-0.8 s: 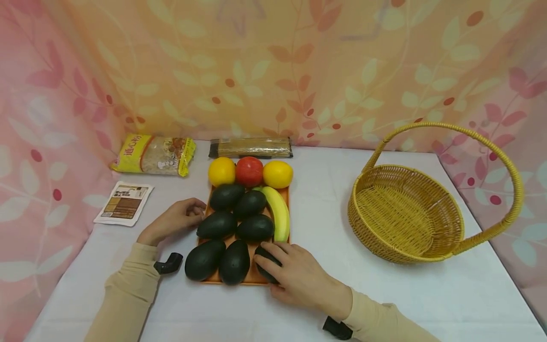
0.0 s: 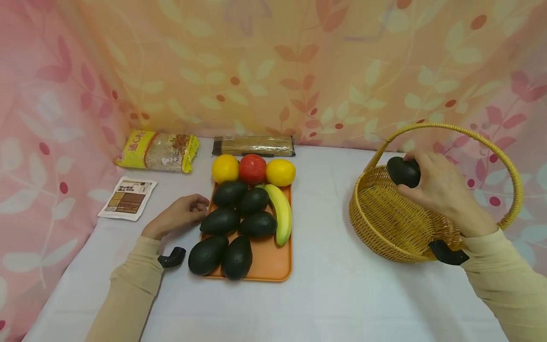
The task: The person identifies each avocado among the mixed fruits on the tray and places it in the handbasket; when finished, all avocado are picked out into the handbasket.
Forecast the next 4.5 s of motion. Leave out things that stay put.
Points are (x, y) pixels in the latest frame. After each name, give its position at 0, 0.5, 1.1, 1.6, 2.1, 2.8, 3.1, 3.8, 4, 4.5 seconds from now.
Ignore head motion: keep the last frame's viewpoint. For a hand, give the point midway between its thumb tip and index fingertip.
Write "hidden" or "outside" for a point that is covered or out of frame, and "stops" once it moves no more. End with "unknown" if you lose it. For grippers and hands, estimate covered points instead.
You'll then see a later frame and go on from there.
dark green avocado: (405, 172) (395, 180) (395, 189) (394, 190) (393, 190) (395, 190) stops
right hand: (404, 173) (392, 182) (397, 185) (395, 188) (394, 189) (392, 190) (391, 189) (378, 172) (346, 178) (248, 254)

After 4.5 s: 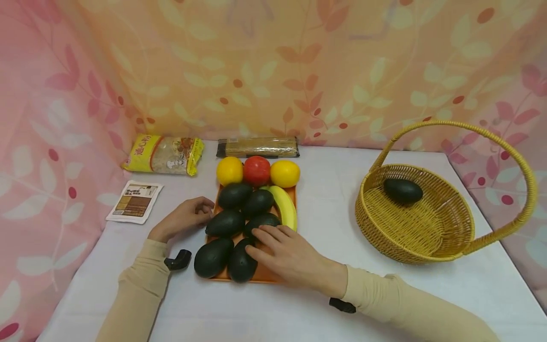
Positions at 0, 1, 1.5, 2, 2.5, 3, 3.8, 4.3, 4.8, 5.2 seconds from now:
dark green avocado: (243, 260) (243, 259) (319, 194) (400, 180) (393, 191) (388, 196) (384, 194) (380, 191) (380, 191) (379, 196)
right hand: (253, 256) (237, 264) (313, 198) (396, 177) (391, 192) (383, 198) (382, 194) (380, 191) (379, 189) (376, 186)

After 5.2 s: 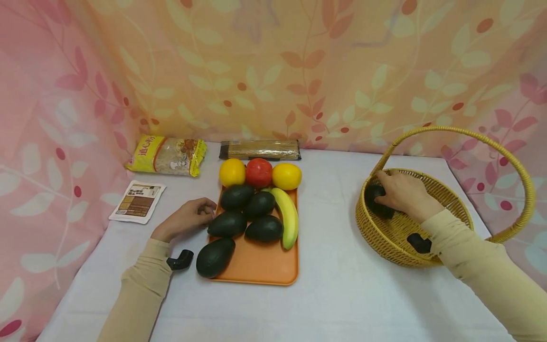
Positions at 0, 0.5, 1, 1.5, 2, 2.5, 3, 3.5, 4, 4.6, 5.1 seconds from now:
dark green avocado: (215, 257) (215, 257) (215, 257) (215, 257) (217, 263) (226, 257) (324, 196) (397, 202) (387, 219) stops
right hand: (377, 189) (370, 182) (280, 207) (217, 254) (210, 269) (218, 261) (318, 197) (391, 201) (382, 219) stops

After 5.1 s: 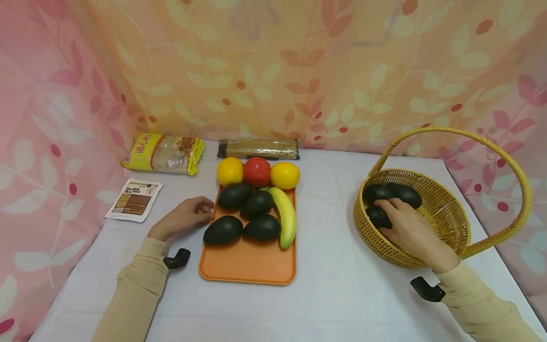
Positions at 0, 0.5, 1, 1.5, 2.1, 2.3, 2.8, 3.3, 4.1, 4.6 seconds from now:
dark green avocado: (262, 228) (262, 228) (262, 228) (261, 229) (261, 230) (265, 219) (332, 191) (410, 197) (416, 233) (416, 244)
right hand: (378, 217) (356, 198) (272, 225) (252, 231) (255, 230) (263, 221) (331, 190) (412, 195) (414, 234) (412, 240)

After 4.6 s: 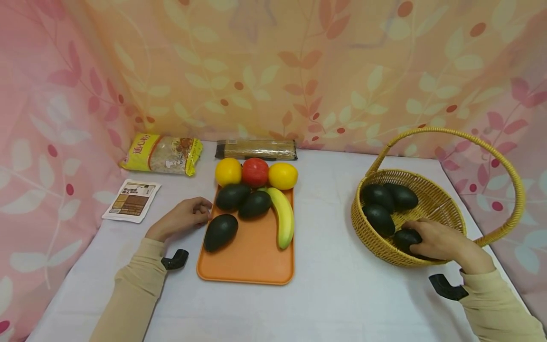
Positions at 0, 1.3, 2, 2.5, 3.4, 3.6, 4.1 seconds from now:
dark green avocado: (221, 233) (221, 233) (221, 233) (221, 233) (226, 237) (229, 240) (259, 208)
right hand: (408, 240) (385, 204) (278, 202) (223, 237) (223, 238) (224, 239) (260, 208)

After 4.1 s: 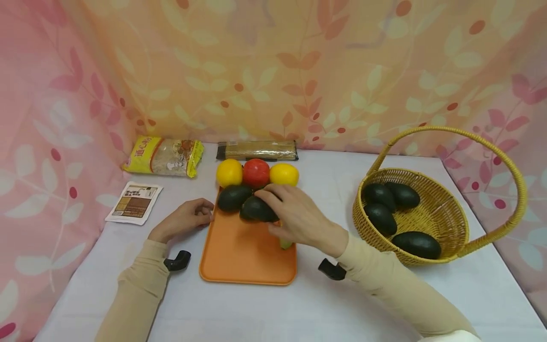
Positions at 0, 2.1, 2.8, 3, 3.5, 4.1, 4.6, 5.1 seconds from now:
dark green avocado: (261, 209) hidden (426, 216) stops

